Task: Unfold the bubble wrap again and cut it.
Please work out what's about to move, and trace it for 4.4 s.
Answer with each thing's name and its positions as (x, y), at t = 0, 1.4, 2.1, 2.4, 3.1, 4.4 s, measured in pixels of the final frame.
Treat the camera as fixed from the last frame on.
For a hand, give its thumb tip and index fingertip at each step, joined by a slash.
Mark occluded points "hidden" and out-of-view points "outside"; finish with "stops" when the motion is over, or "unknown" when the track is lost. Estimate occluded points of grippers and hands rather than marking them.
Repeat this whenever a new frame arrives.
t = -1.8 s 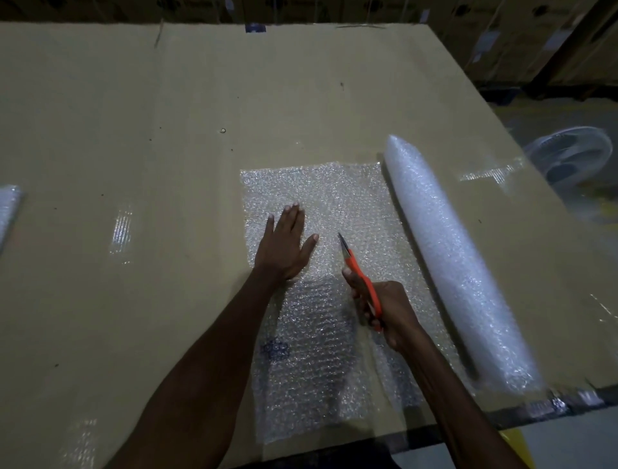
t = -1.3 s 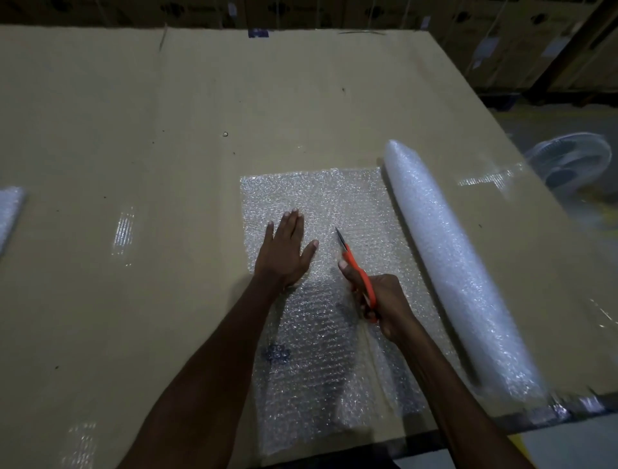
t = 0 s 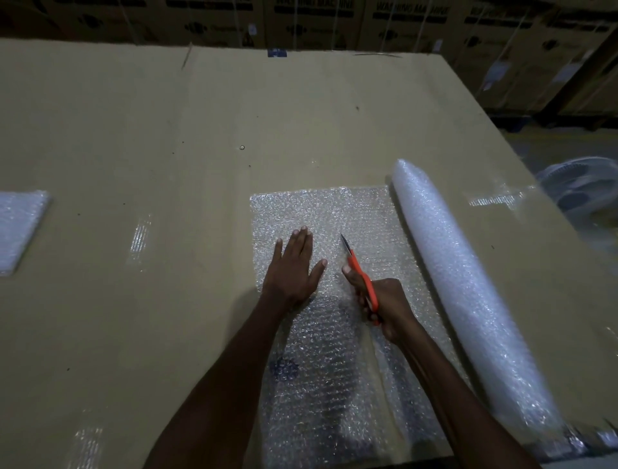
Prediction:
orange-handled scissors: (359, 273) (354, 259) (348, 248) (347, 243) (345, 234) (339, 219)
left hand: (323, 261)/(308, 233) (314, 231)/(304, 220) (317, 233)/(303, 207) stops
right hand: (343, 267)/(358, 295) (338, 254)/(352, 283) (332, 245)/(346, 271) (333, 239)/(345, 266) (329, 228)/(340, 256) (324, 214)/(335, 239)

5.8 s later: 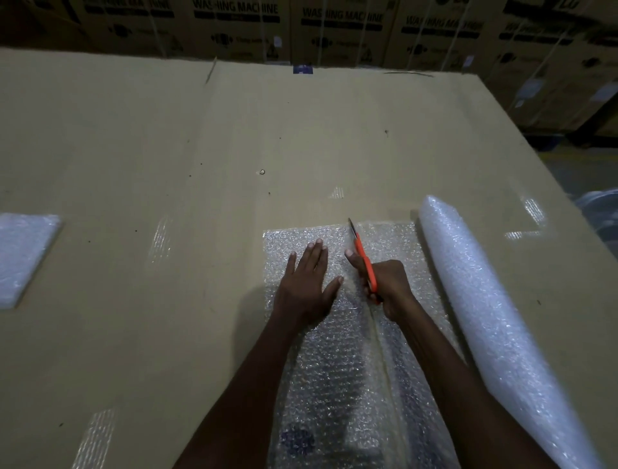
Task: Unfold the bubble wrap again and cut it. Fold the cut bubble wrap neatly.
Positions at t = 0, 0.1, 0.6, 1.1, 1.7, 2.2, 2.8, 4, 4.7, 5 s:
orange-handled scissors: (364, 255) (365, 261) (383, 296) (373, 304) (375, 313) stops
bubble wrap strip: (319, 356) (316, 357) (297, 368) (291, 387) (277, 419) (225, 375) (185, 364) (151, 411) (136, 369) (164, 315)
left hand: (337, 278)/(322, 247) (336, 277)/(322, 246) (317, 278)/(305, 274) (323, 384)/(298, 340) (284, 415)/(264, 369) (227, 374)/(221, 327) (191, 381)/(190, 326) outside (128, 353)/(137, 350) (152, 270)/(153, 269)
right hand: (344, 252)/(358, 279) (346, 261)/(359, 286) (382, 318)/(391, 331) (379, 337)/(384, 337) (321, 413)/(330, 384) (238, 406)/(267, 371) (199, 404)/(233, 342) outside (216, 363)/(220, 347) (241, 278)/(239, 273)

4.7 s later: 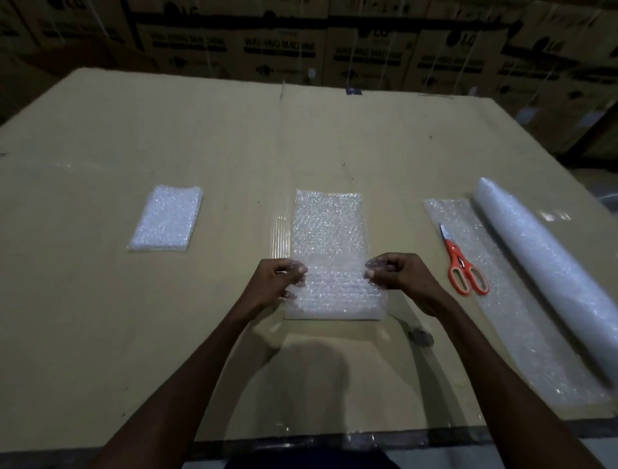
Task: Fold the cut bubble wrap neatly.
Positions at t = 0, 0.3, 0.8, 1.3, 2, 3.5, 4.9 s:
bubble wrap strip: (332, 266) (331, 246) (330, 235) (331, 233) (329, 230) (330, 235) (330, 222)
left hand: (303, 269)/(305, 270) (303, 219)/(302, 219) (307, 194)/(301, 195) (300, 191)/(292, 193) (317, 225)/(313, 213) (314, 251)/(312, 249) (300, 212)/(304, 204)
right hand: (369, 275)/(368, 266) (365, 227)/(363, 224) (357, 201)/(361, 202) (355, 196)/(363, 192) (326, 229)/(334, 218) (365, 256)/(362, 249) (325, 224)/(336, 220)

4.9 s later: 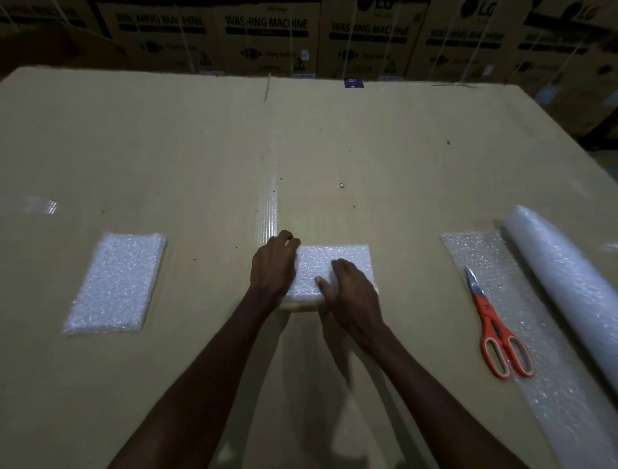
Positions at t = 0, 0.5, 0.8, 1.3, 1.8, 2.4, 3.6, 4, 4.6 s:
bubble wrap strip: (326, 273) (341, 281) (340, 283) (347, 296) (346, 288) (332, 259) (134, 267) (138, 274) (144, 272)
left hand: (288, 260)/(293, 248) (323, 294)/(324, 274) (326, 315)/(323, 298) (333, 309)/(328, 274) (339, 297)/(326, 262) (317, 275)/(313, 270) (87, 270)/(78, 267) (94, 277)/(84, 269) (109, 282)/(119, 263)
right hand: (320, 280)/(334, 269) (360, 297)/(339, 261) (336, 296)/(345, 267) (368, 295)/(377, 281) (365, 289)/(365, 281) (360, 265)/(360, 249) (136, 266)/(147, 262) (137, 271)/(153, 265) (108, 285)/(137, 255)

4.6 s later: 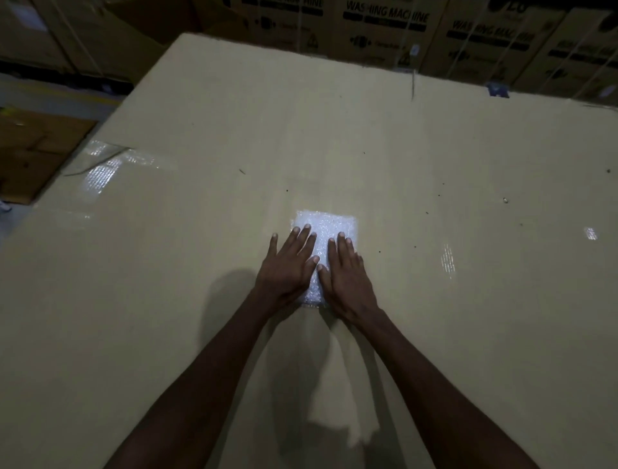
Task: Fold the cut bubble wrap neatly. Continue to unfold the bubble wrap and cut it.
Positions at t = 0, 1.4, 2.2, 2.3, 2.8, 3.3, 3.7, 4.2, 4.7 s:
orange-handled scissors: outside outside outside outside outside (596, 357) (569, 334) (563, 346) (563, 346)
bubble wrap strip: (323, 253) (304, 237) stops
left hand: (311, 260)/(309, 242) outside outside outside outside outside outside/(599, 356) outside outside
right hand: (323, 264)/(334, 238) outside outside outside outside outside outside outside outside

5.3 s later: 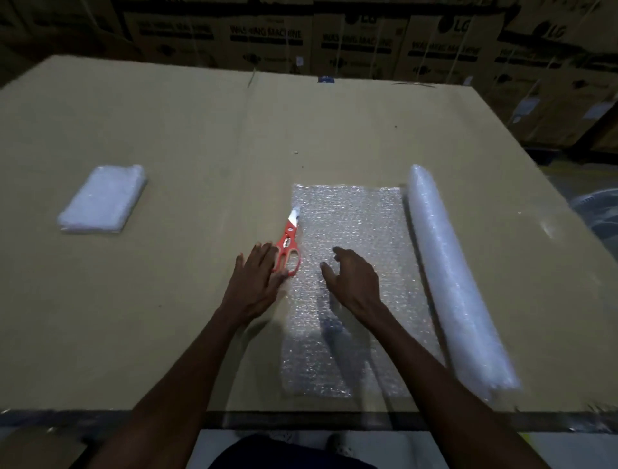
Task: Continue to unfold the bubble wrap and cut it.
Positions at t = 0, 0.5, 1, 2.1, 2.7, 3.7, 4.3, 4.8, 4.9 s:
orange-handled scissors: (289, 242) (288, 240) (312, 238) outside (416, 466) (411, 449) (407, 441) (405, 422) (404, 419)
left hand: (283, 270)/(274, 249) (246, 274)/(241, 252) (271, 275)/(268, 252) (347, 353)/(331, 314) (347, 359)/(329, 315) (345, 355)/(329, 314) stops
right hand: (323, 264)/(335, 249) (272, 259)/(292, 253) (302, 256)/(298, 255) outside outside outside (399, 458)/outside (392, 431)/(392, 459) (391, 432)/(392, 456)

